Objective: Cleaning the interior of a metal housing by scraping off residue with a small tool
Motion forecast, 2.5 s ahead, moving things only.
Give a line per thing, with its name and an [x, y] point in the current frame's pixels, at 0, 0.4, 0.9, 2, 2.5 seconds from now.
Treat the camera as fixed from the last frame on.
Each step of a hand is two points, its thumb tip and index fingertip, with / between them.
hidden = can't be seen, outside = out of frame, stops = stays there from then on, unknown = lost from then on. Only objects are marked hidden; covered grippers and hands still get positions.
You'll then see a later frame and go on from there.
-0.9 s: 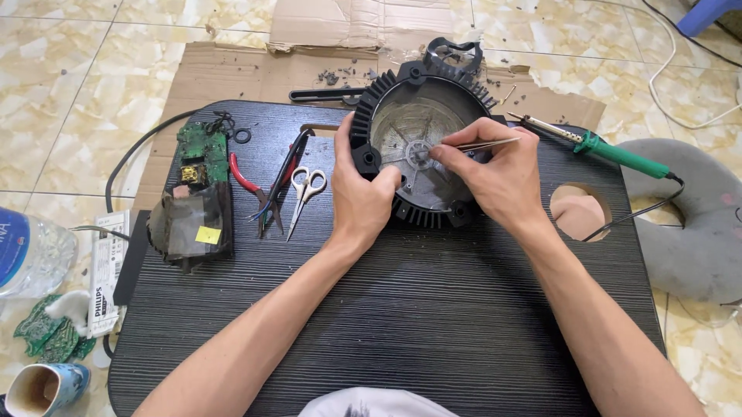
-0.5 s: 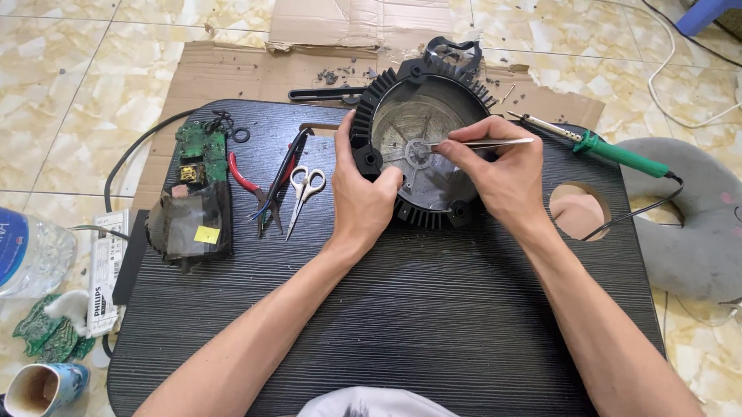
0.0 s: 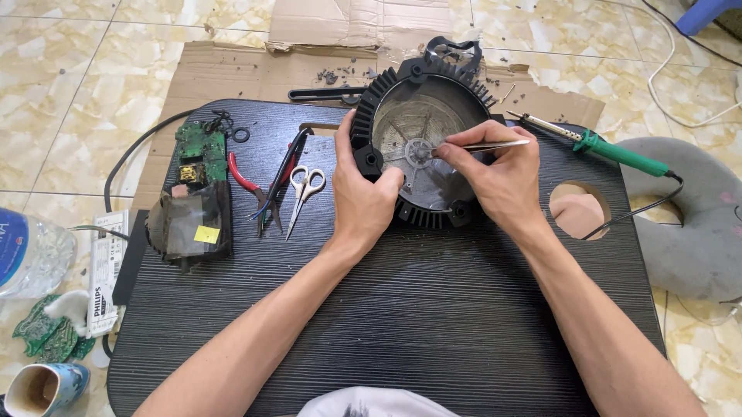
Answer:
thin metal scraping tool: [481, 146] [477, 144] [480, 146] [472, 150] [462, 148]
right hand: [437, 146]/[445, 136] [432, 145]/[441, 134] [439, 148]/[446, 137] [432, 155]/[438, 142] [427, 148]/[427, 144]

